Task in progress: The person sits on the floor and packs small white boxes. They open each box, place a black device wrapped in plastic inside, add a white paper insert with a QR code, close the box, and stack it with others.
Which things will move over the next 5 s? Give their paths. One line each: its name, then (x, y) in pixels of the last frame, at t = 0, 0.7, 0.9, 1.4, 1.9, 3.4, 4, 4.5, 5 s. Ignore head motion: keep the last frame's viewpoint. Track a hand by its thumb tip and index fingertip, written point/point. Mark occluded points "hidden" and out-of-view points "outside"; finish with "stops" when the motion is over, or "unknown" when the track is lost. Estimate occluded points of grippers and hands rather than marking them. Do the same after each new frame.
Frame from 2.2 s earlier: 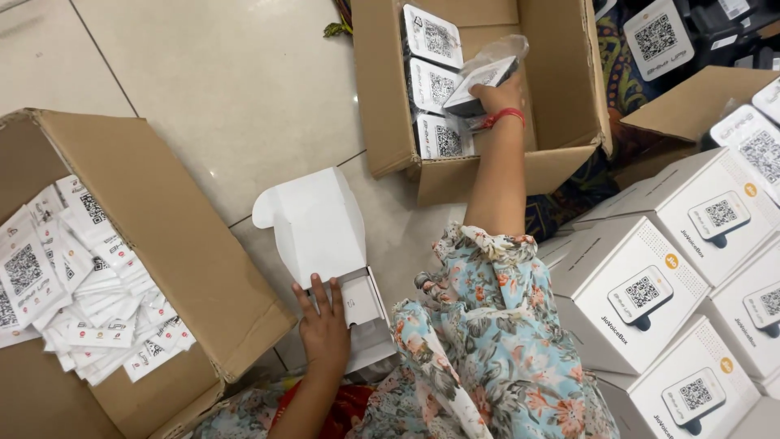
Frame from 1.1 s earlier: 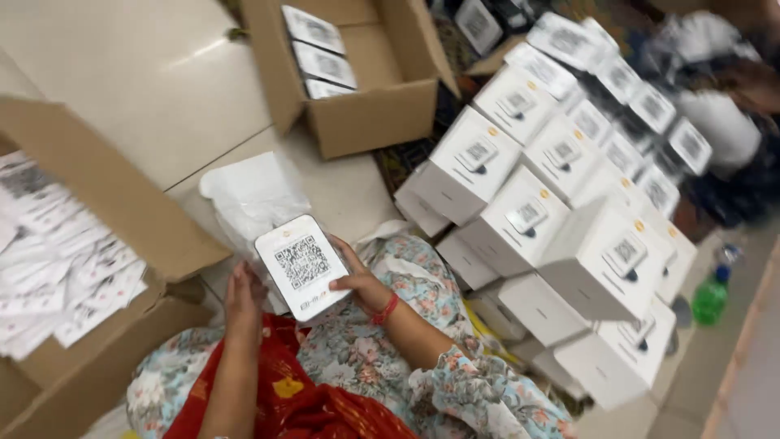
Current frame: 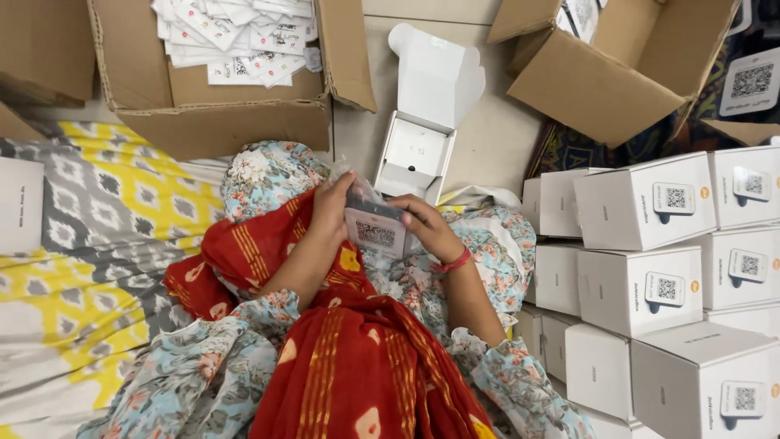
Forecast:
plastic-wrapped black device with QR face: (375, 224) (393, 232) (381, 226) (409, 154) (415, 155) (419, 159) (444, 168) hidden hidden
white QR code paper insert: hidden hidden hidden hidden hidden outside (430, 158) (430, 157) (445, 176)
left hand: (353, 173)/(353, 178) (391, 200)/(395, 197) (377, 188)/(383, 190) (408, 130)/(404, 131) (413, 136)/(395, 107) outside (392, 181)/(384, 187) (387, 190)/(371, 174) (401, 208)/(408, 170)
right hand: (399, 216)/(394, 204) (404, 194)/(412, 177) (399, 192)/(401, 180) (482, 162)/(475, 154) (444, 172)/(452, 160) (401, 175)/(419, 146) (467, 166)/(465, 159) (400, 176)/(422, 152) (453, 108)/(473, 94)

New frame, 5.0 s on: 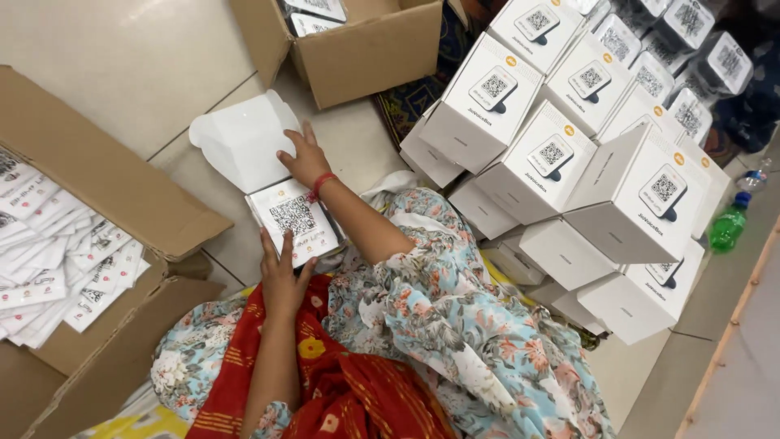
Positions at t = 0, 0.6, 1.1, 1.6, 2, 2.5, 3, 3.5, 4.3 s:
small white product box: (290, 217) (281, 217) (284, 214) (285, 216) (279, 222) (278, 228) (275, 231) (263, 248) (273, 244)
left hand: (314, 261)/(288, 231) (310, 248)/(262, 226) (282, 238)/(269, 230) (277, 236)/(267, 230) (274, 244)/(267, 237) (239, 248)/(237, 239) (245, 248)/(271, 230) (264, 259)/(246, 246) (268, 265)/(246, 247)
right hand: (279, 155)/(284, 130) (323, 224)/(319, 187) (316, 239)/(319, 212) (320, 244)/(323, 223) (348, 184)/(338, 172) (311, 250)/(305, 234) (312, 223)/(320, 196) (322, 226)/(317, 209) (316, 222)/(319, 184)

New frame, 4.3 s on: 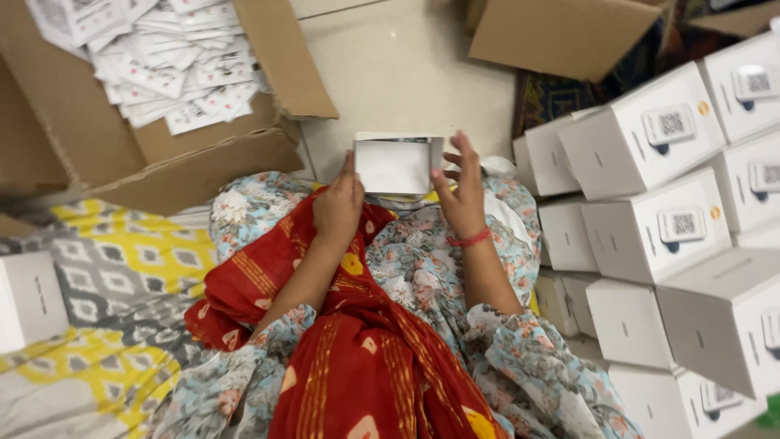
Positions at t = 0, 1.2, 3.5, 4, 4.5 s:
small white product box: hidden hidden outside (224, 147) (365, 149)
left hand: (356, 178)/(347, 150) (346, 163)/(336, 136) outside (184, 224)/(204, 164) (324, 174)/(319, 166)
right hand: (430, 166)/(454, 133) (414, 198)/(420, 143) unknown

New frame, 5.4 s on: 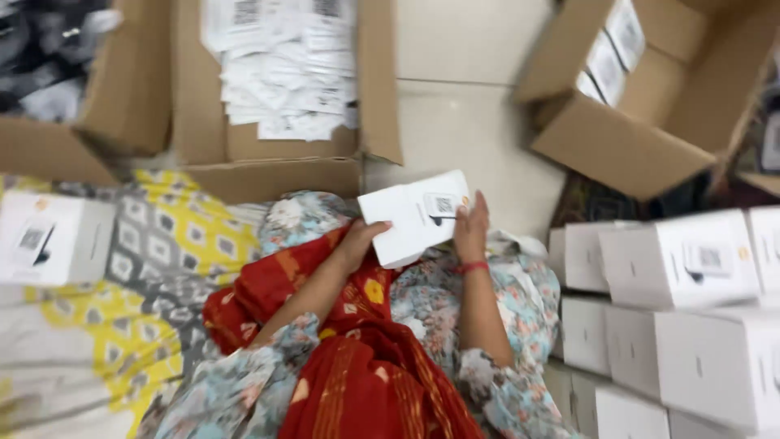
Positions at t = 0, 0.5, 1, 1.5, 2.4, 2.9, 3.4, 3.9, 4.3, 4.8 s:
small white product box: (417, 217) (450, 212) (447, 214) (441, 207) (431, 184) (437, 170) stops
plastic-wrapped black device with QR face: (589, 88) (589, 88) (589, 88) (589, 88) (589, 88) (589, 88) (596, 116) (594, 135) (611, 148) (646, 119)
left hand: (387, 222)/(398, 223) (464, 201)/(469, 193) (443, 203)/(443, 173) (405, 219)/(406, 182) (415, 199)/(409, 150) (410, 186)/(390, 139) (414, 184)/(396, 138) (416, 187)/(397, 140) stops
right hand: (464, 205)/(482, 190) (503, 190)/(491, 181) (495, 207)/(496, 200) (437, 232)/(458, 200) (450, 179)/(462, 139) (589, 107)/(590, 127) (581, 135)/(576, 123) (585, 141)/(597, 146) (615, 154)/(625, 137) (682, 143)/(687, 136)

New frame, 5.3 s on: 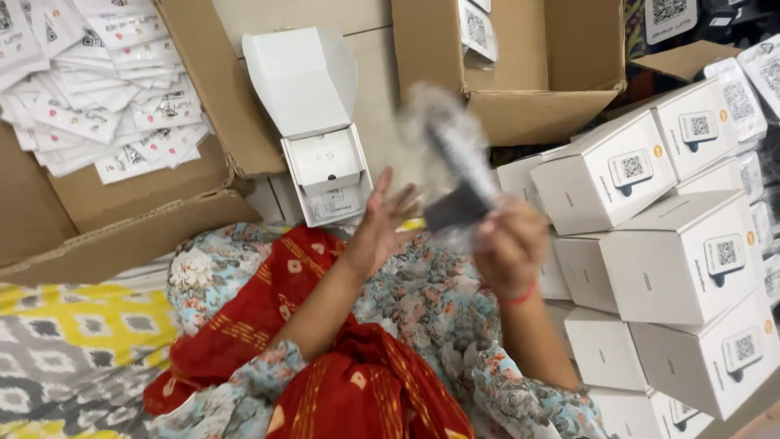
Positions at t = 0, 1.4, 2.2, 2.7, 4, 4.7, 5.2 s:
plastic-wrapped black device with QR face: (453, 171) (388, 297) (346, 166) (341, 174) (356, 160) stops
white QR code paper insert: hidden hidden hidden hidden outside (325, 246) (338, 221)
left hand: (379, 203)/(378, 175) (386, 280)/(369, 244) (326, 130)/(305, 121) (297, 140)/(293, 114) (97, 131)/(67, 111) (302, 203)/(293, 195) (320, 239)/(323, 230)
right hand: (485, 227)/(494, 220) (391, 271)/(392, 231) (390, 250)/(389, 233) (328, 224)/(329, 182) (315, 210)/(327, 162) (357, 229)/(362, 204) (345, 237)/(347, 211)

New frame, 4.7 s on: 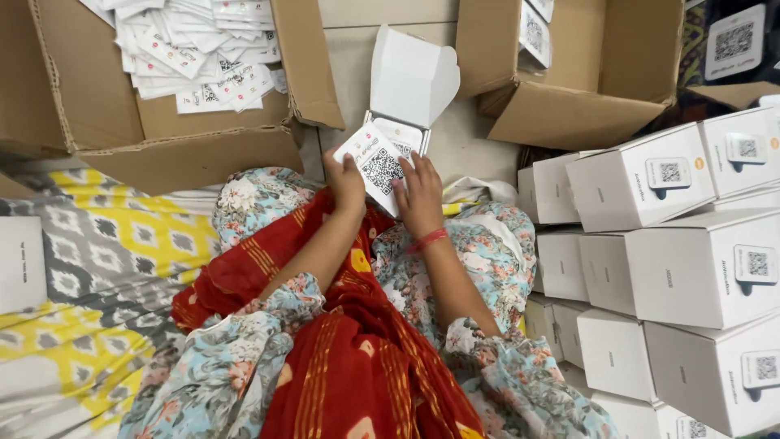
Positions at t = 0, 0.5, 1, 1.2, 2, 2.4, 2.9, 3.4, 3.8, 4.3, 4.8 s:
small white product box: (397, 140) (397, 140) (397, 140) (398, 156) (402, 160) (409, 162) (408, 163) (404, 164) (400, 164) (399, 170) (391, 164)
white QR code paper insert: (377, 167) (391, 151) (416, 155) (422, 151) (411, 191) (411, 191) (411, 191) (411, 191) hidden hidden hidden
left hand: (350, 154)/(343, 146) (358, 192)/(361, 186) (365, 137)/(370, 136) (385, 68)/(366, 72) (358, 153)/(359, 143) (363, 162)/(363, 145) (364, 168)/(365, 155) (363, 171)/(362, 162) (352, 181)/(356, 163) (328, 157)/(332, 147) (360, 167)/(354, 152)
right hand: (397, 182)/(406, 159) (385, 187)/(392, 164) (373, 183)/(397, 145) (372, 180)/(393, 143) (404, 182)/(408, 180) (442, 178)/(456, 156) (430, 177)/(438, 173) (426, 180)/(430, 175) (435, 178)/(437, 166) (395, 186)/(396, 181) (411, 168)/(415, 160)

